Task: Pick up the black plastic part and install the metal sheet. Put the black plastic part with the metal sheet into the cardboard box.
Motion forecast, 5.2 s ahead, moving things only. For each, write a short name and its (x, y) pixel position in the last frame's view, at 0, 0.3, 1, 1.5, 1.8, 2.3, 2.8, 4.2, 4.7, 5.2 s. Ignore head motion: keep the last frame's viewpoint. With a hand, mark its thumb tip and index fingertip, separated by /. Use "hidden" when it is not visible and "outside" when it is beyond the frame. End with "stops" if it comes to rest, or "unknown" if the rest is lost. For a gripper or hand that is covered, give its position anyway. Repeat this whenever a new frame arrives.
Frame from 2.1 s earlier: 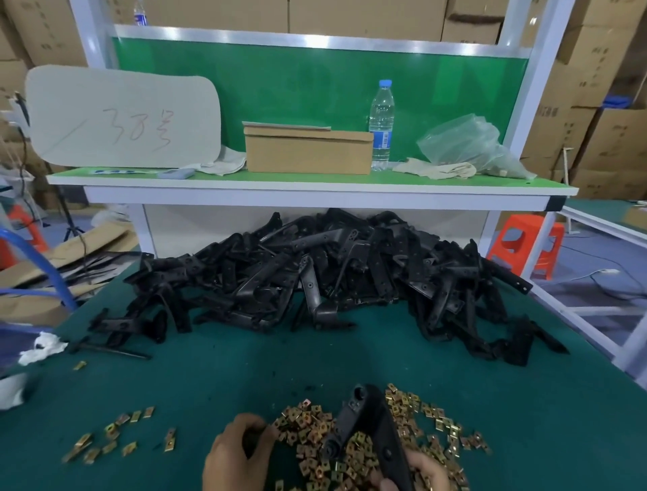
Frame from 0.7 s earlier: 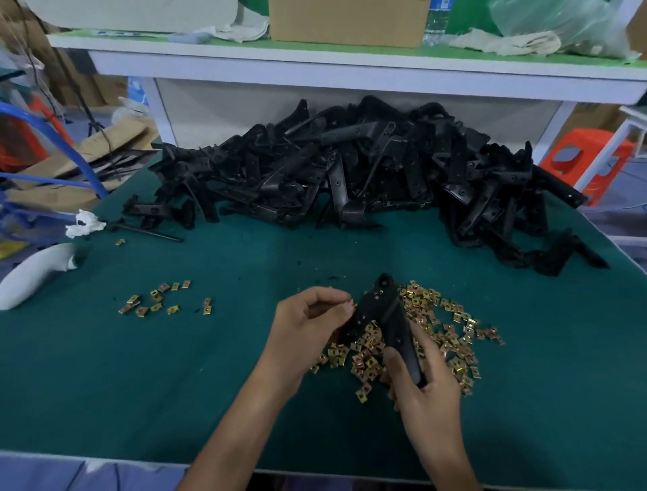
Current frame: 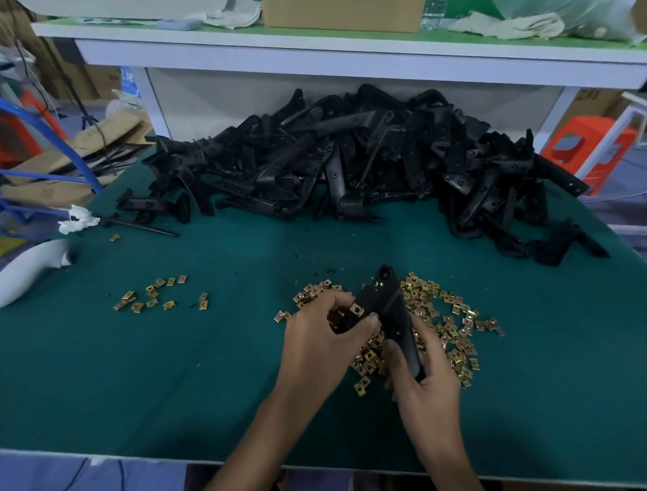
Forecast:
black plastic angled bracket: (392, 312) (392, 314) (397, 314) (392, 317) (389, 319) (386, 319) (388, 319) outside hidden hidden
small brass metal clip: (356, 309) (358, 311) (364, 310) (358, 314) (353, 317) (351, 321) hidden outside hidden hidden
small brass metal clip: hidden hidden hidden (327, 278) (345, 279) (363, 286) (370, 296) outside hidden hidden
left hand: (374, 316)/(358, 309) (371, 317)/(359, 308) (324, 275)/(328, 284) (330, 268)/(335, 271) (340, 277)/(342, 272) (358, 285)/(366, 280) (370, 302)/(373, 288) outside (475, 387)/(484, 356) unknown
right hand: (391, 347)/(408, 312) (381, 348)/(396, 315) (382, 349)/(406, 314) (381, 352)/(402, 314) (374, 351)/(393, 320) (375, 352)/(392, 312) (376, 352)/(396, 311) outside (619, 459)/(612, 446) unknown

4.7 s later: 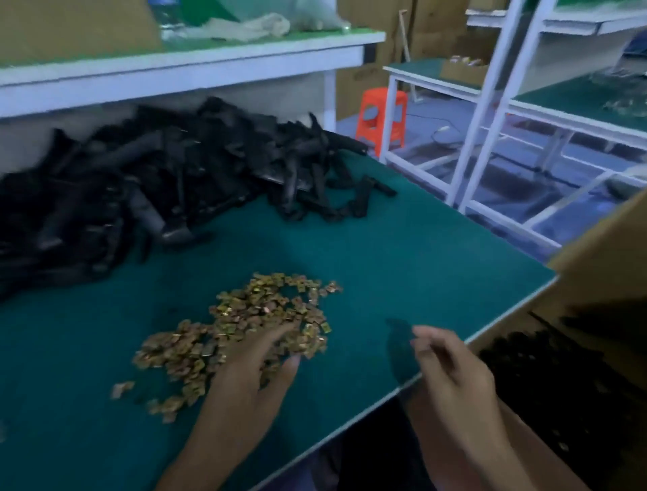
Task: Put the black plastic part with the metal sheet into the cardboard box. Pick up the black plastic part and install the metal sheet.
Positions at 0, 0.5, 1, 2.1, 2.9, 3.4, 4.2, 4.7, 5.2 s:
black plastic angled bracket: hidden hidden hidden (216, 408) (222, 365) (223, 370) (222, 376) (220, 376) (215, 383)
small brass metal clip: hidden hidden hidden hidden hidden (161, 322) (163, 331) (174, 352) (171, 360)

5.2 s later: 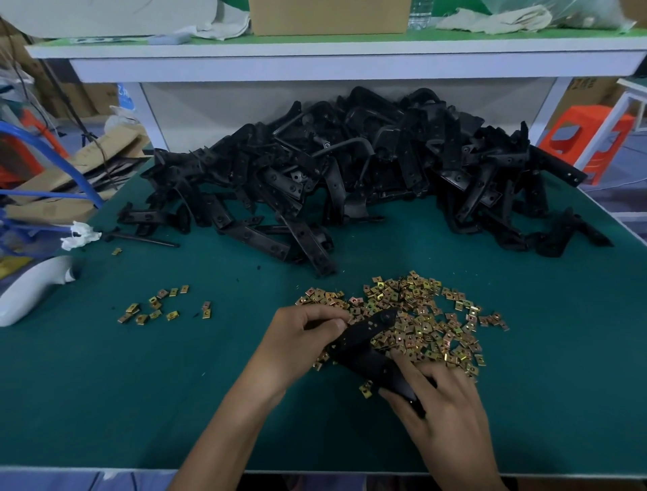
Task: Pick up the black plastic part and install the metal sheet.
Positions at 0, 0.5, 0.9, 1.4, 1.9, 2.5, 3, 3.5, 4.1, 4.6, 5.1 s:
black plastic angled bracket: (366, 360) (370, 358) (371, 360) (377, 359) (378, 358) (395, 339) (376, 353) (365, 364) (364, 370) (366, 370) (378, 361)
small brass metal clip: (347, 323) (349, 316) (345, 327) (349, 330) (352, 332) (387, 306) (354, 327) hidden hidden hidden (344, 336)
small brass metal clip: hidden hidden hidden hidden hidden hidden (321, 306) (355, 308) (361, 324) (363, 323) (372, 323)
left hand: (341, 321)/(354, 317) (346, 319)/(361, 303) (338, 321)/(354, 313) (360, 340)/(364, 314) (357, 345)/(353, 324) (376, 388)/(362, 378) (314, 308)/(328, 304) (352, 314)/(369, 301) (358, 322)/(370, 314) (356, 323)/(368, 321) (359, 350)/(359, 320)
right hand: (388, 392)/(396, 355) (384, 387)/(397, 351) (386, 388)/(399, 353) (388, 386)/(402, 352) (392, 387)/(402, 353) (408, 378)/(420, 342) (391, 385)/(406, 351) (387, 392)/(395, 354) (381, 395)/(391, 357) (382, 393)/(389, 357) (390, 386)/(398, 353)

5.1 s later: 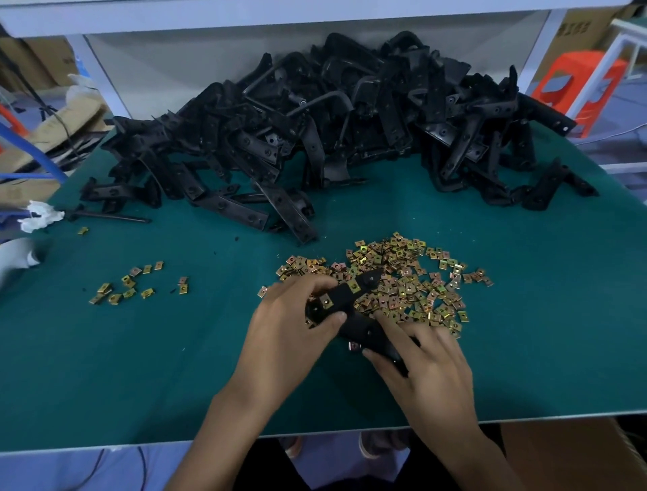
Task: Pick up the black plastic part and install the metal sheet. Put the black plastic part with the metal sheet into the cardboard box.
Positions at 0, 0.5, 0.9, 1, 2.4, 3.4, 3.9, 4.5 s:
black plastic angled bracket: (360, 324) (400, 318) outside outside hidden hidden hidden hidden
black plastic angled bracket: (288, 212) (288, 212) hidden hidden (339, 179) (426, 319) (396, 308) (384, 313)
small brass metal clip: (326, 302) (371, 284) outside outside hidden hidden hidden hidden
small brass metal clip: (354, 286) (405, 279) outside outside hidden hidden hidden hidden
small brass metal clip: hidden hidden hidden hidden hidden hidden (348, 290) (355, 315)
left hand: (340, 315)/(338, 285) (380, 306)/(379, 279) (557, 419)/(582, 391) (550, 420)/(574, 391) (310, 184)/(315, 179) (340, 258)/(340, 260) (343, 292)/(347, 295) (349, 311)/(352, 321)
right hand: (373, 348)/(381, 315) (410, 359)/(430, 316) outside outside (451, 341)/(439, 336) (397, 344)/(436, 289) (381, 336)/(402, 285) (379, 342)/(394, 291)

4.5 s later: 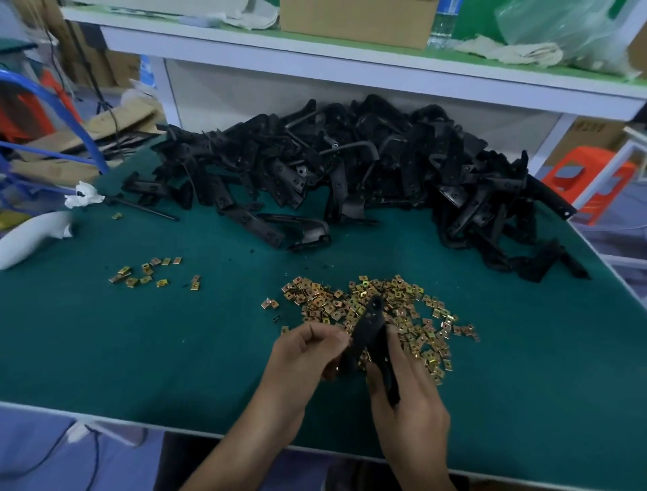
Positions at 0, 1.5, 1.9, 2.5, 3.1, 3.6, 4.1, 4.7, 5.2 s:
black plastic angled bracket: (375, 344) hidden hidden (377, 341) (370, 344) (391, 337) (446, 425) outside hidden
small brass metal clip: (349, 339) hidden hidden (350, 344) (342, 346) (360, 332) (451, 367) hidden hidden
small brass metal clip: hidden hidden hidden (351, 300) (350, 309) (380, 308) (492, 376) hidden hidden

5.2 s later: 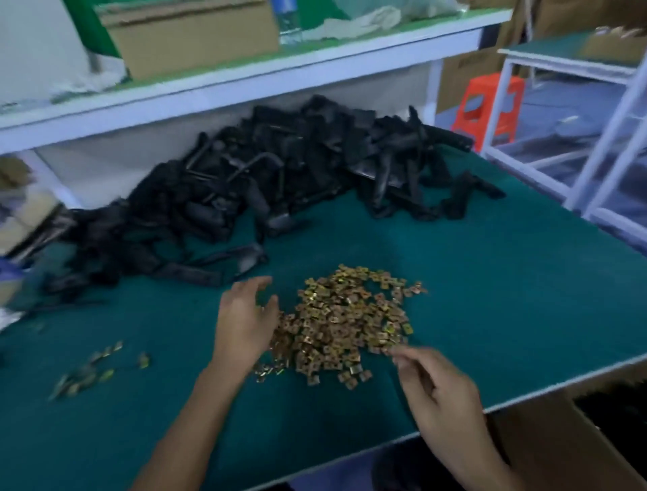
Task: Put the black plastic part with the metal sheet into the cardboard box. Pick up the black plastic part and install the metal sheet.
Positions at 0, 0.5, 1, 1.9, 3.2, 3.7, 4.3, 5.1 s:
black plastic angled bracket: (238, 258) (238, 250) (355, 319) (357, 324) (349, 329) (342, 333) (351, 326) (351, 329)
small brass metal clip: hidden hidden hidden hidden (301, 335) (310, 348) (316, 337) (313, 340)
left hand: (273, 299)/(268, 282) (236, 262)/(231, 258) (317, 318)/(334, 342) (282, 298)/(284, 299) (304, 338)/(305, 331) (318, 350)/(315, 344) (262, 303)/(262, 309) (276, 300)/(272, 296)
right hand: (397, 360)/(385, 353) (385, 375)/(377, 356) (356, 383)/(397, 317) (357, 367)/(370, 323) (354, 377)/(358, 335) (351, 377)/(357, 329) stops

